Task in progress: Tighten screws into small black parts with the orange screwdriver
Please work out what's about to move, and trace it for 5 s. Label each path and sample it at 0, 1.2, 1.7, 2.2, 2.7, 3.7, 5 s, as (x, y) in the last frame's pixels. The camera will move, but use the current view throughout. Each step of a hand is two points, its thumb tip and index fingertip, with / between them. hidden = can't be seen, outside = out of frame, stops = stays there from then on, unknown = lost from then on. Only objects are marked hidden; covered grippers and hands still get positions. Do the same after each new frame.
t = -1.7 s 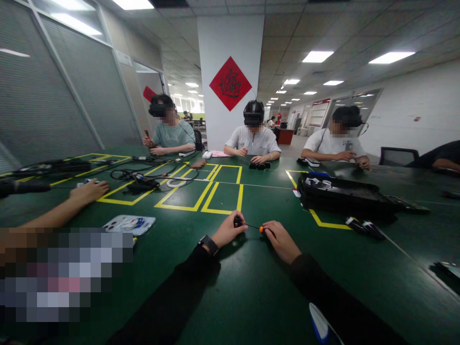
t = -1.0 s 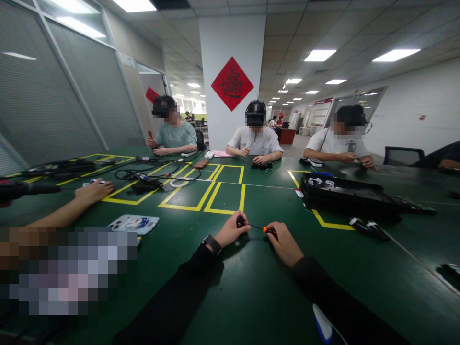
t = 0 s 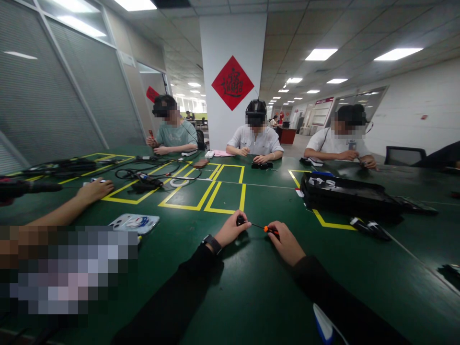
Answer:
left hand: (250, 224)/(247, 221) (244, 216)/(242, 214) (236, 211)/(237, 213) (235, 210)/(238, 212) (237, 212)/(237, 213) (253, 224)/(248, 223) (252, 226)/(248, 223)

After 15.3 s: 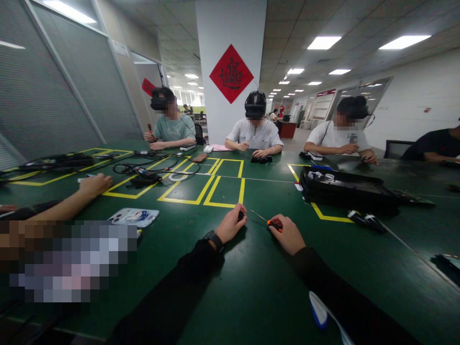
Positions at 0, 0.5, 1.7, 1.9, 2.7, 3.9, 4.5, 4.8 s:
orange and black screwdriver: (269, 222) (266, 224) (265, 226) (265, 224) (260, 236) (263, 235) stops
small black part: (241, 216) (248, 223) hidden hidden (283, 216) (280, 227) (362, 237) (393, 241)
left hand: (247, 218)/(248, 214) (249, 227)/(254, 221) (258, 236)/(254, 221) (256, 228)/(253, 218) (252, 217)/(250, 218) (257, 216)/(257, 218) (259, 223)/(259, 226) (258, 226)/(257, 225)
right hand: (273, 228)/(271, 224) (270, 229)/(270, 225) (265, 231)/(265, 225) (265, 230)/(263, 224) (278, 216)/(278, 214) (281, 234)/(273, 221) (357, 239)/(354, 229) (384, 243)/(385, 236)

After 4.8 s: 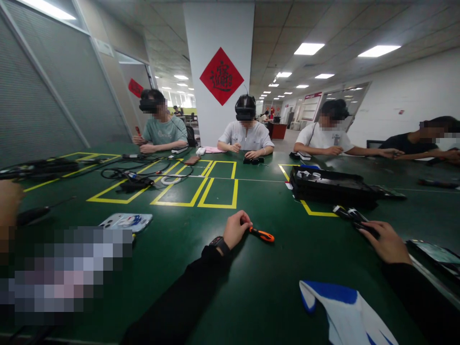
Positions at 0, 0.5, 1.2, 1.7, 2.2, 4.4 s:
small black part: (369, 230) (366, 230) (362, 228) (360, 227) (362, 229) hidden
left hand: (251, 224)/(250, 223) (260, 224)/(257, 219) (264, 232)/(263, 222) (266, 234)/(265, 227) (265, 234)/(264, 227) (267, 238)/(270, 224)
right hand: (362, 232)/(363, 226) (265, 227)/(262, 225) (330, 217)/(329, 215) (361, 227)/(361, 223) (358, 234)/(358, 225) unknown

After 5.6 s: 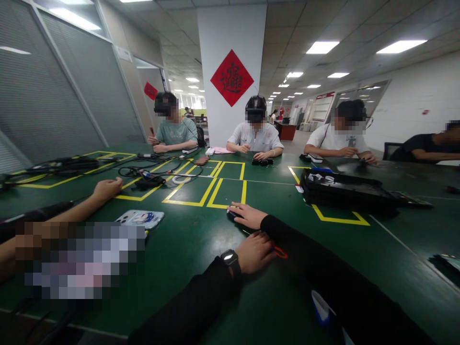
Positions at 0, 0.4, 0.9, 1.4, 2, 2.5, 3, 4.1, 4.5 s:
orange and black screwdriver: (277, 251) (275, 253) (277, 249) (274, 234) (240, 220) (258, 209) (274, 211) (270, 226) (270, 227)
small black part: hidden hidden (245, 224) (245, 224) (245, 224) (250, 216) (250, 220) (246, 215) (247, 214)
left hand: (278, 255)/(280, 248) (278, 255)/(277, 249) (278, 254)/(283, 246) (271, 237)/(270, 225) (227, 205)/(229, 203) (246, 212)/(245, 206) (250, 211)/(252, 208) (251, 211)/(252, 213) (252, 213)/(253, 214)
right hand: (236, 220)/(228, 208) (230, 222)/(221, 210) (250, 202)/(247, 201) (278, 242)/(277, 241) (247, 233)/(244, 221) (254, 225)/(257, 218) (274, 214)/(267, 225) (272, 229)/(270, 227) (274, 230)/(271, 231)

